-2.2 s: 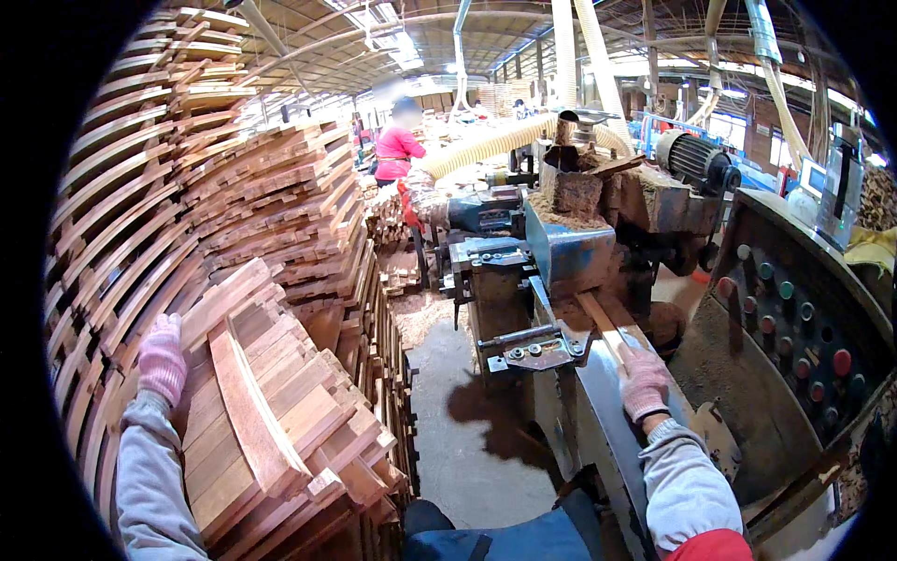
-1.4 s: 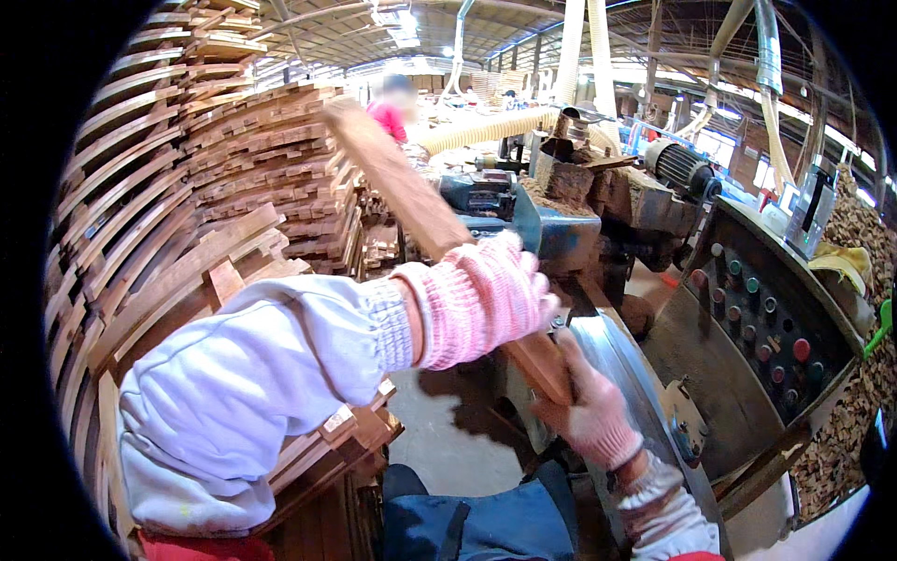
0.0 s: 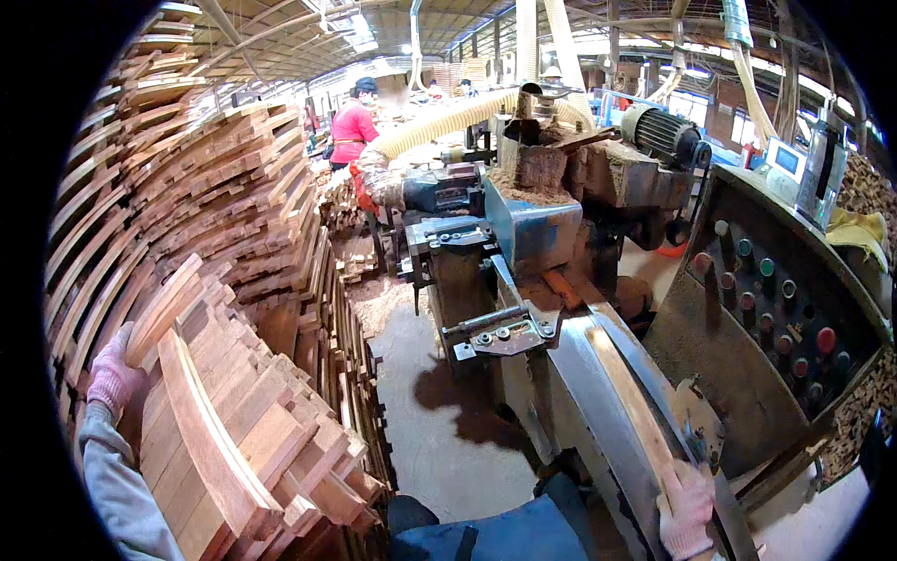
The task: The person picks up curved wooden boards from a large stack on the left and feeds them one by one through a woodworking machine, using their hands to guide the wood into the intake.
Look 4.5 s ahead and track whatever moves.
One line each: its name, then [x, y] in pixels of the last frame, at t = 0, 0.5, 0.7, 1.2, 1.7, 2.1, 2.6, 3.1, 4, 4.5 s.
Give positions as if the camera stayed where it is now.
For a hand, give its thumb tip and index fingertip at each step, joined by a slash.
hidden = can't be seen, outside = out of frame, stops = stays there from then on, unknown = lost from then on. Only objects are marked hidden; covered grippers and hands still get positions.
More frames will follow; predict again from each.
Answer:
curved wooden board: [631, 400] [597, 322] [592, 335] [592, 335] hidden hidden hidden hidden hidden hidden
curved wooden board: [163, 311] [256, 291] [374, 280] [646, 424] [574, 261] [625, 412] [584, 316] hidden hidden hidden
pale curved wooden board: [210, 428] [210, 428] [210, 428] [210, 428] [210, 428] [208, 428] [290, 370] [604, 398] [589, 291] [627, 389]
curved wooden board: hidden hidden hidden hidden hidden hidden hidden [115, 504] [104, 458] [102, 455]
left hand: [136, 373]/[124, 324] [250, 318]/[269, 269] [417, 348]/[451, 315] [209, 268]/[227, 242] [172, 348]/[191, 321] [171, 368]/[181, 351] [224, 281]/[227, 265] [554, 349]/[571, 321] [110, 457]/[98, 451] [105, 464]/[101, 456]
right hand: [663, 501]/[667, 465] [598, 358]/[601, 326] [523, 433]/[540, 351] [668, 529]/[696, 492] [608, 359]/[630, 324] [656, 513]/[672, 481] [610, 369]/[608, 346] [634, 517]/[662, 461] [618, 396]/[635, 357] [664, 480]/[661, 458]

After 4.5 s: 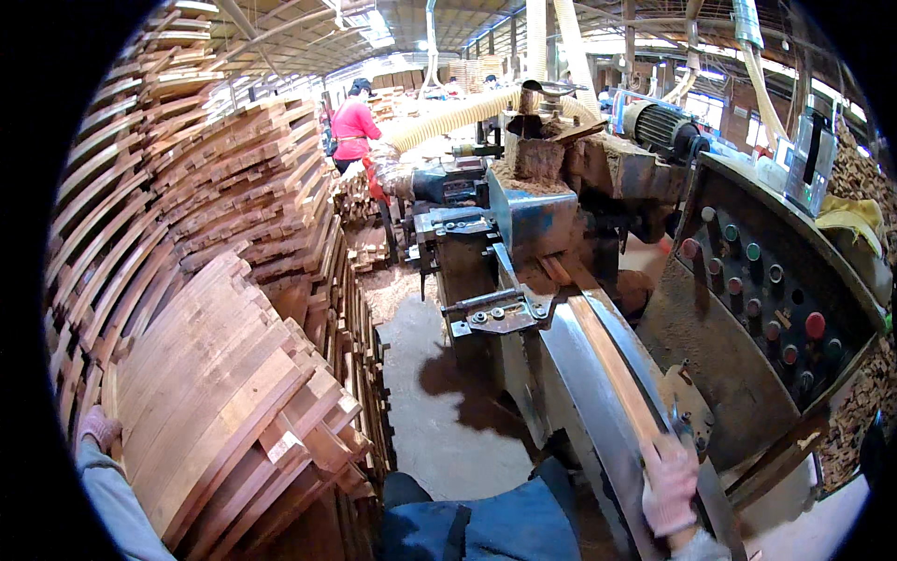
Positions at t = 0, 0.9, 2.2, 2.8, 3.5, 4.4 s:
pale curved wooden board: [617, 372] [524, 333] hidden hidden hidden hidden
curved wooden board: [111, 414] [152, 457] [587, 275] [619, 365] hidden hidden
curved wooden board: hidden hidden [240, 417] [223, 415] [470, 299] [603, 242]
left hand: [113, 427]/[109, 421] [159, 471]/[148, 401] [201, 502]/[184, 435] [160, 479]/[155, 430] [476, 365]/[478, 353] [275, 527]/[294, 514]
right hand: [651, 465]/[648, 441] [432, 416]/[403, 359] [618, 385]/[639, 349] [663, 452]/[661, 427] [571, 469]/[575, 389] [614, 312]/[627, 285]

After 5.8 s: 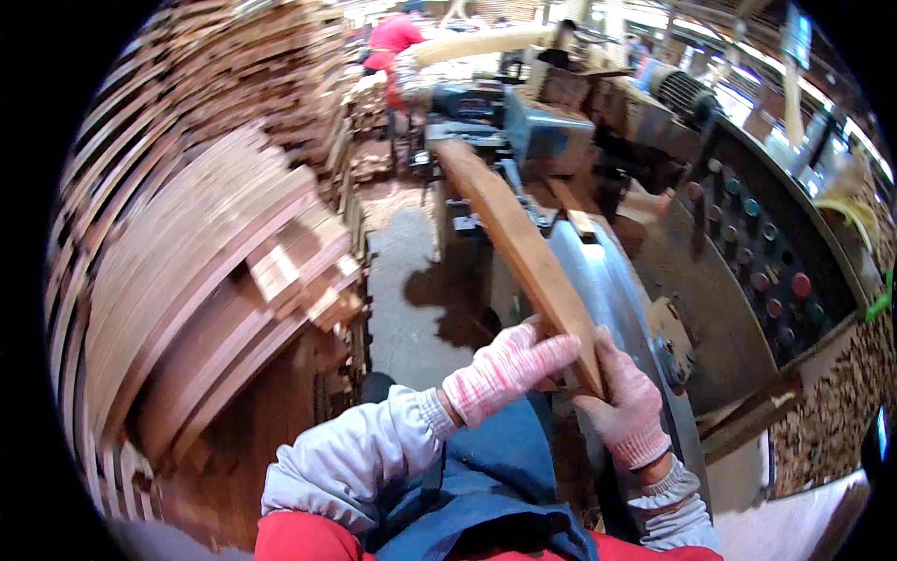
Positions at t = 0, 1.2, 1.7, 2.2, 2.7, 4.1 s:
curved wooden board: [524, 259] [622, 297] [577, 197] hidden hidden hidden
curved wooden board: hidden [230, 260] [266, 217] [568, 251] [654, 196] [588, 215]
curved wooden board: hidden hidden hidden hidden [224, 231] [373, 162]
left hand: [576, 347]/[570, 337] [173, 326]/[161, 278] [207, 245]/[219, 200] [553, 234]/[576, 221] [221, 233]/[219, 173] [451, 234]/[451, 219]
right hand: [578, 400]/[604, 335] [626, 380]/[632, 352] [575, 224]/[578, 214] [592, 399]/[625, 341] [635, 323]/[665, 292] [554, 294]/[565, 239]

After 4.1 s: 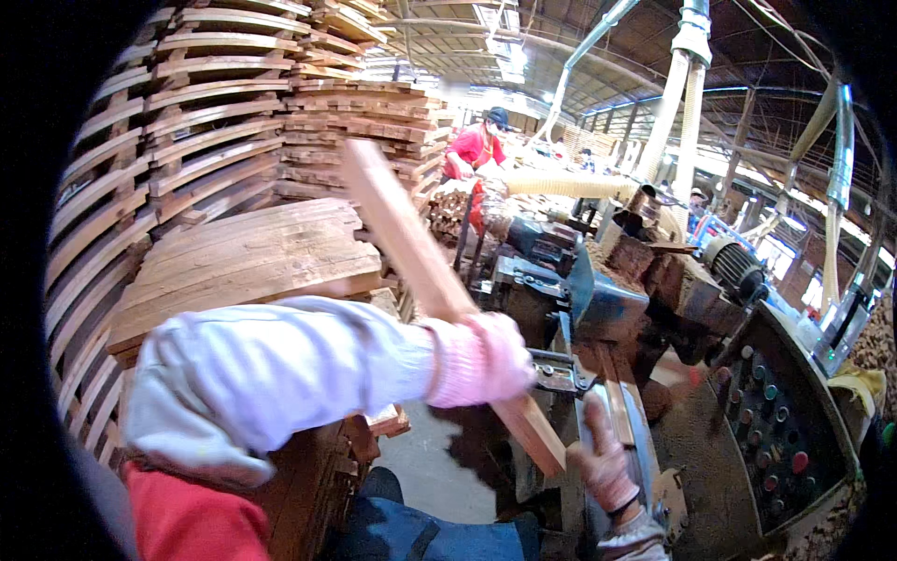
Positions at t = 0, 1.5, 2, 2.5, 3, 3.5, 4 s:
curved wooden board: [448, 302] [624, 454] [628, 394] [611, 353] hidden hidden hidden
curved wooden board: hidden [260, 295] [420, 299] [609, 478] [643, 350] [611, 465] [622, 395]
curved wooden board: hidden hidden hidden hidden [284, 272] [273, 278] [333, 284]
left hand: [497, 385]/[501, 372] [205, 317]/[224, 264] [424, 316]/[448, 302] [525, 341]/[555, 327] [231, 300]/[237, 244] [215, 315]/[226, 251] [282, 278]/[309, 246]
right hand: [569, 450]/[591, 403] [614, 556]/[630, 531] [600, 441]/[619, 413] outside/[634, 549] [625, 446]/[656, 424] outside/[633, 536] [611, 453]/[618, 433]

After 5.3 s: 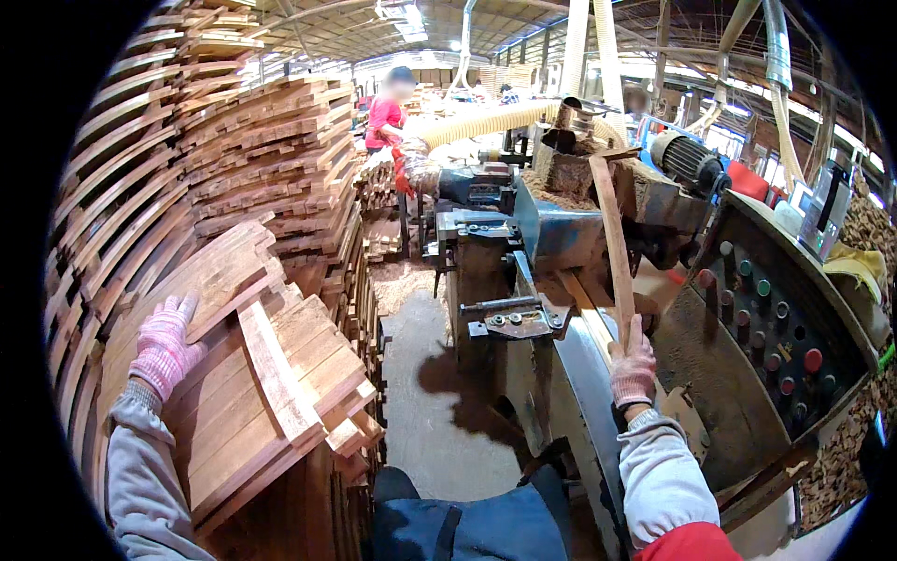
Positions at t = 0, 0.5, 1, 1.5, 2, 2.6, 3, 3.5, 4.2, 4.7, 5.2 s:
curved wooden board: [617, 252] [619, 410] [597, 320] hidden hidden hidden hidden hidden hidden hidden hidden
curved wooden board: [213, 309] [202, 313] [284, 306] [610, 381] [596, 276] [618, 396] [599, 323] hidden hidden hidden hidden
curved wooden board: hidden hidden hidden hidden [199, 299] [183, 322] [213, 306] [524, 310] [613, 256] [612, 410] [584, 315]
curved wooden board: hidden hidden hidden hidden hidden hidden hidden hidden [196, 284] [184, 293] [245, 294]
left hand: [196, 356]/[185, 296] [170, 352]/[169, 293] [310, 314]/[331, 284] [384, 259]/[422, 221] [173, 346]/[159, 302] [170, 344]/[169, 299] [210, 302]/[223, 272] [475, 290]/[484, 276] [166, 334]/[162, 281] [153, 339]/[153, 289] [243, 291]/[261, 260]
right hand: [612, 353]/[639, 319] [645, 511]/[653, 474] [590, 368]/[597, 342] [624, 506]/[656, 460] [619, 390]/[646, 355] [648, 497]/[663, 467] [620, 366]/[622, 357] [580, 452]/[606, 394] [619, 360]/[640, 332] [640, 506]/[657, 469] [602, 376]/[606, 353]

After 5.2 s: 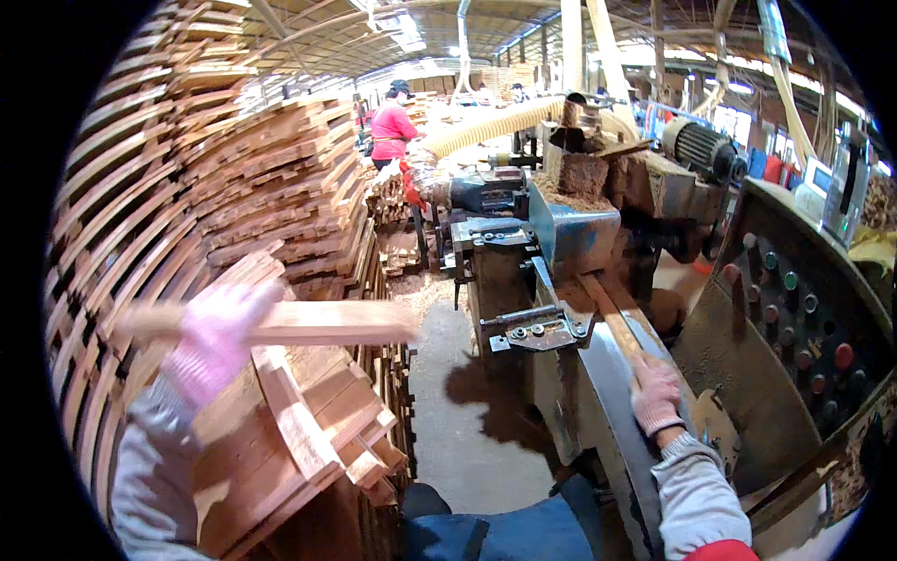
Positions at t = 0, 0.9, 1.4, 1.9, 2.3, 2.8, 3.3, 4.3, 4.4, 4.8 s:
curved wooden board: [264, 323] [671, 357] [620, 312] [646, 353] [608, 323] hidden hidden hidden hidden hidden
curved wooden board: hidden [222, 303] [222, 303] [236, 299] [340, 302] [650, 425] [653, 255] [616, 323] [624, 324] hidden
curved wooden board: hidden hidden hidden hidden hidden hidden [213, 310] [240, 313] [308, 302] [566, 317]
left hand: [261, 320]/[276, 288] [187, 333]/[177, 299] [179, 362]/[170, 320] [161, 354]/[169, 321] [329, 298]/[342, 278] [281, 279]/[288, 242] [189, 349]/[176, 311] [214, 323]/[221, 290] [289, 294]/[302, 277] [472, 264]/[482, 248]
right hand: [634, 383]/[638, 358] [672, 477]/[703, 440] [640, 405]/[660, 371] [660, 430]/[662, 404] [556, 375]/[566, 317] [669, 528]/[696, 486] [656, 359]/[680, 327] [634, 382]/[632, 361] [620, 368]/[621, 340] [614, 460]/[638, 403]

